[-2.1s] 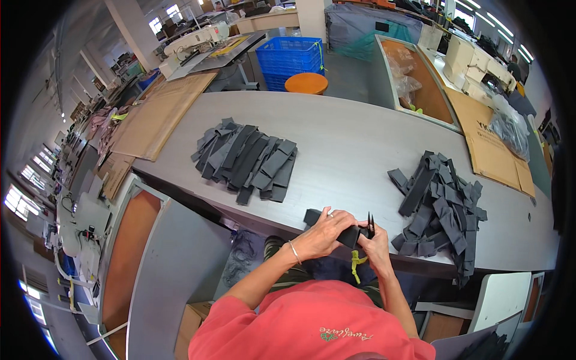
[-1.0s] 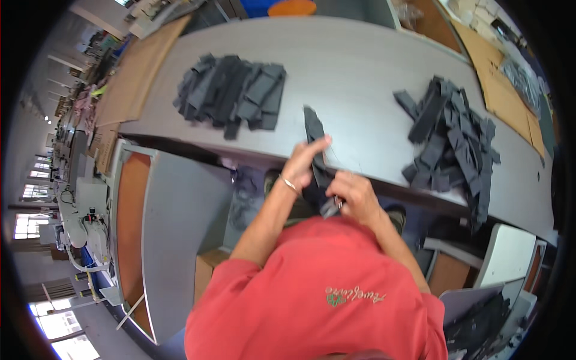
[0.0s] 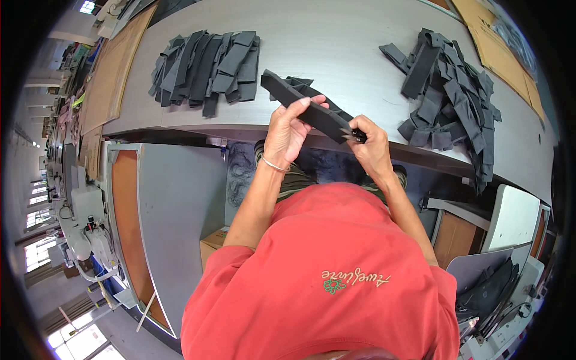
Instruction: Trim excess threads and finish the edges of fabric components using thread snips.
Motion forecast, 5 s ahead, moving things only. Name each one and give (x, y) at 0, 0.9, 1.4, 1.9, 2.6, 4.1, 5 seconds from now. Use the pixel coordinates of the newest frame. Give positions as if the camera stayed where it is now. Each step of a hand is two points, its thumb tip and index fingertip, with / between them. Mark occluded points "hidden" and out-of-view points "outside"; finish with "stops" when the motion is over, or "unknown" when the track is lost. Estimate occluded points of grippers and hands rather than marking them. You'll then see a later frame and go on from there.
dark gray fabric strip: (315, 112) (304, 101) (312, 105) (316, 107) (316, 109) (296, 104) (333, 140)
black thread snips with yellow cord: (355, 135) (358, 124) (359, 124) (359, 123) (354, 121) (339, 114) (355, 100)
left hand: (306, 97)/(312, 97) (323, 119)/(317, 95) (334, 128)/(326, 99) (337, 130)/(328, 102) (336, 131)/(329, 106) (315, 119)/(306, 105) (335, 128)/(322, 91)
right hand: (350, 138)/(351, 130) (357, 127)/(357, 118) (357, 126)/(358, 121) (357, 125)/(359, 120) (357, 126)/(358, 122) (343, 118)/(343, 113) (359, 105)/(357, 98)

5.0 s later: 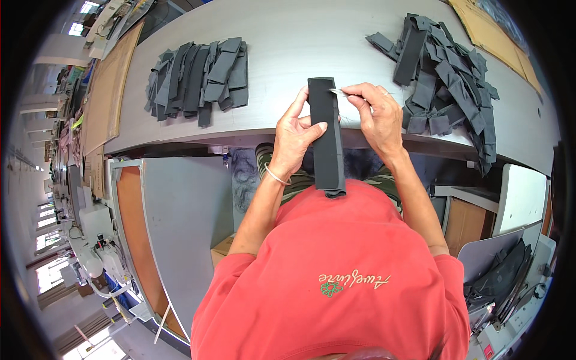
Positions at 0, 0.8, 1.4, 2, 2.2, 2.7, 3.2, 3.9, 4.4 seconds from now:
dark gray fabric strip: (328, 137) (314, 110) (320, 122) (313, 115) (314, 116) (314, 115) (333, 117) (322, 118) (329, 127)
black thread snips with yellow cord: (345, 94) (340, 117) (348, 106) (347, 114) (347, 114) (341, 113) (368, 91) (344, 129) (347, 112)
left hand: (328, 124)/(311, 88) (318, 122)/(307, 86) (320, 128)/(321, 103) (323, 124)/(315, 96) (324, 125)/(317, 98) (323, 123)/(316, 97) (336, 133)/(323, 103) (314, 108)/(318, 125) (320, 119)/(322, 131)
right hand: (349, 99)/(346, 91) (343, 120)/(337, 110) (350, 110)/(346, 104) (351, 115)/(347, 111) (350, 116)/(347, 111) (349, 118)/(346, 110) (351, 93)/(352, 92) (343, 130)/(332, 116) (354, 114)/(344, 103)

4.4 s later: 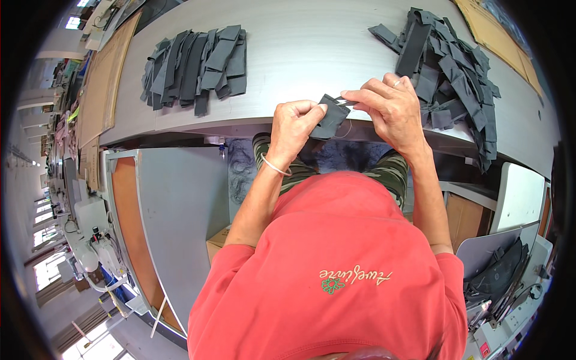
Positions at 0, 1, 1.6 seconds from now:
left hand: (321, 108)/(323, 121) (307, 101)/(317, 112) (314, 105)/(324, 113)

